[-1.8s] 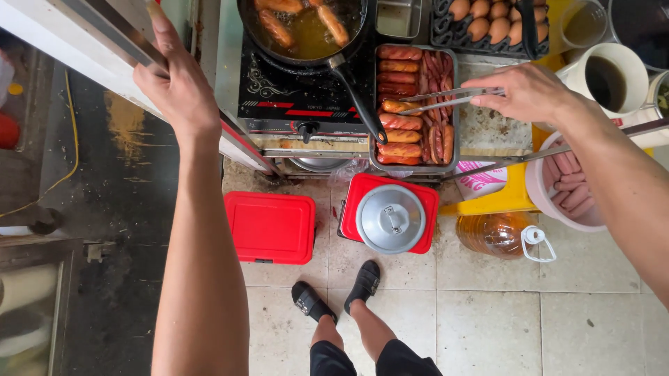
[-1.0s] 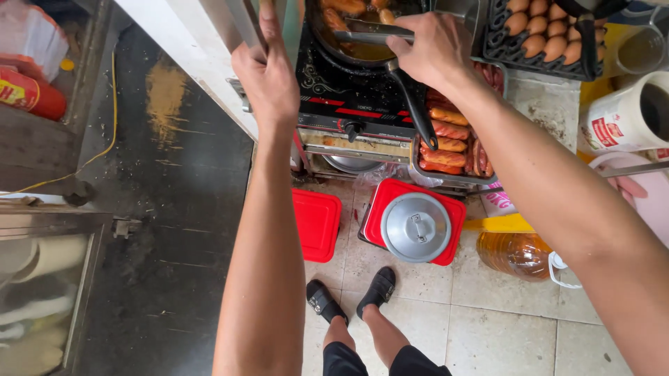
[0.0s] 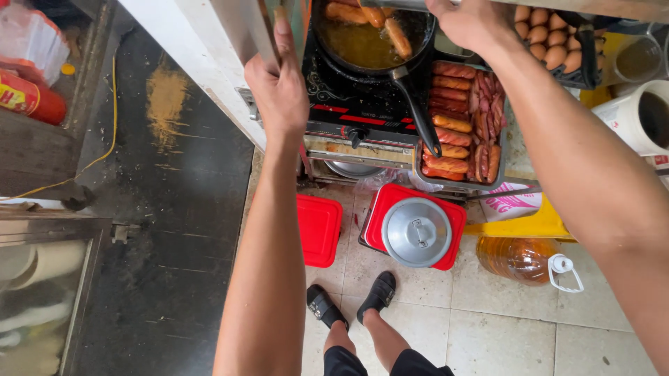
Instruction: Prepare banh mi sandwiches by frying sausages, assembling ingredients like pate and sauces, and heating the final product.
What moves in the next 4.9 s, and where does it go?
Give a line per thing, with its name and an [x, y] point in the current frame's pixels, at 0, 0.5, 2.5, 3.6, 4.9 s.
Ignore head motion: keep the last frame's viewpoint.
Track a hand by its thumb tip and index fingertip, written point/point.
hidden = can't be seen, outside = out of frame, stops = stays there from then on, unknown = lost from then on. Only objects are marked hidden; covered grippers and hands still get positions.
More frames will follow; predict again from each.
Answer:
metal tongs: [448, 55] [512, 102] hidden [503, 91] outside
left hand: [281, 24]/[290, 71] [272, 23]/[284, 68] [278, 25]/[288, 74] [269, 29]/[287, 83] [583, 204]/[560, 206]

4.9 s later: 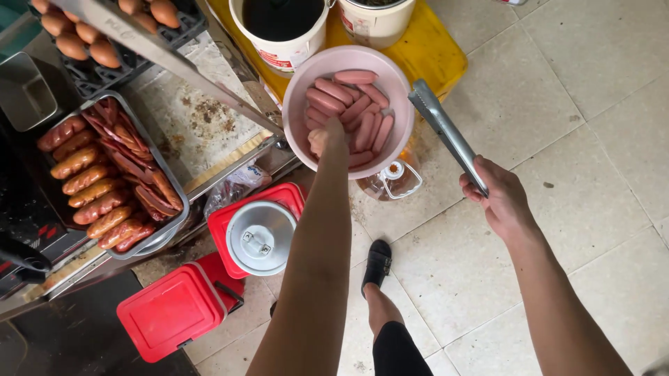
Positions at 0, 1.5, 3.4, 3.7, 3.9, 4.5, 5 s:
metal tongs: [450, 136] [442, 122] [226, 239] [247, 232] [292, 224] [443, 190] [443, 183]
handful of raw pink sausages: [326, 117] [337, 84] hidden outside stops
handful of raw pink sausages: hidden hidden hidden hidden [354, 130] [354, 130] [350, 116]
left hand: [336, 115]/[326, 131] [364, 100]/[327, 79] unknown
right hand: [479, 159]/[466, 169] [474, 139]/[457, 148] [250, 268]/[252, 260] [275, 264]/[275, 251] [322, 259]/[319, 247] [468, 225]/[455, 218] [469, 214]/[455, 208]

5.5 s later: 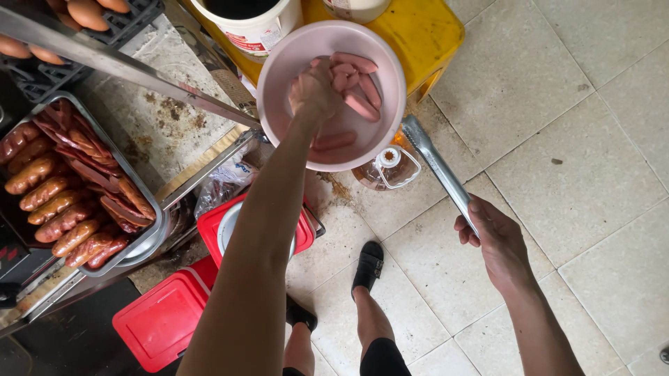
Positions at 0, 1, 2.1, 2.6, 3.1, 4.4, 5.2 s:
metal tongs: [440, 172] [315, 210] [114, 272] outside outside outside outside
handful of raw pink sausages: [317, 86] [10, 239] hidden outside outside hidden hidden
left hand: [346, 87]/[334, 67] [19, 241]/[7, 210] unknown
right hand: [472, 205]/[456, 199] [349, 235]/[346, 234] [141, 302]/[151, 293] outside outside outside outside

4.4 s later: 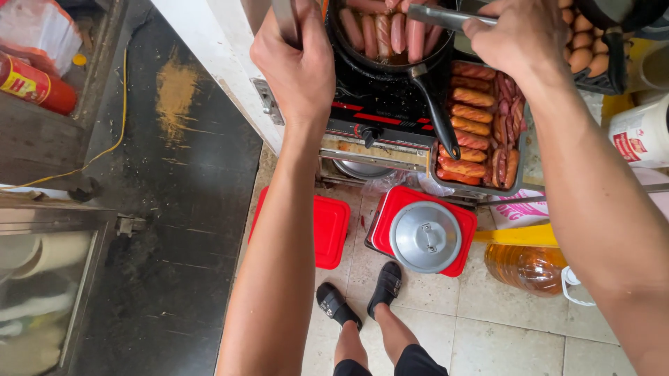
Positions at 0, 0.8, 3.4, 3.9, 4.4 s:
metal tongs: [452, 18] [437, 45] hidden [421, 10] [512, 23]
reddish fried sausage: hidden hidden hidden [387, 17] [441, 21]
left hand: [302, 6]/[307, 19] outside/[301, 29] outside/[305, 30] [303, 3]/[307, 25] outside/[304, 40]
right hand: [467, 28]/[480, 20] [468, 49]/[462, 30] unknown

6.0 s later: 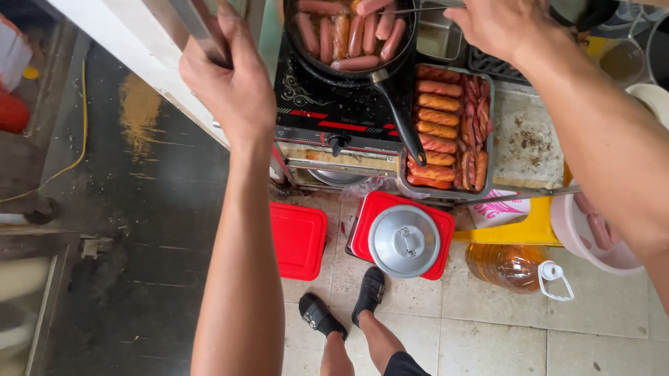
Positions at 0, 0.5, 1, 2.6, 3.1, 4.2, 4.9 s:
metal tongs: hidden hidden hidden hidden [505, 55] outside [654, 260]
browned fried sausage: hidden outside outside hidden [447, 54] [442, 82] [442, 82]
raw pink sausage: hidden hidden hidden hidden [605, 229] hidden [652, 253]
left hand: [226, 4]/[239, 47] [232, 17]/[241, 31] [235, 20]/[242, 25] [220, 14]/[233, 65] [214, 15]/[225, 70] [573, 207]/[563, 177] [644, 274]/[625, 264]

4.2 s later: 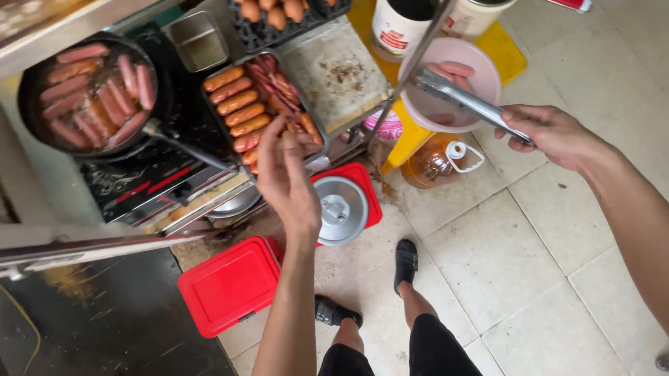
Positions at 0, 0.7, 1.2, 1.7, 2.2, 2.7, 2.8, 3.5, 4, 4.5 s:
metal tongs: [470, 103] [487, 95] [464, 103] [111, 72] [108, 66] [110, 114] [80, 97] outside outside outside
raw pink sausage: hidden [474, 93] [395, 100] [52, 97] [76, 78] [52, 95] hidden hidden hidden hidden
left hand: [287, 142]/[274, 122] [440, 128]/[434, 127] [322, 178]/[325, 170] [185, 275]/[201, 256] [143, 294]/[156, 276] [100, 323]/[116, 298] [54, 358]/[75, 326] outside outside outside
right hand: [502, 117]/[488, 120] [503, 100]/[504, 98] [493, 117]/[484, 102] [149, 81]/[125, 64] [132, 53]/[110, 39] [131, 109]/[123, 95] [111, 117]/[105, 102] outside outside outside

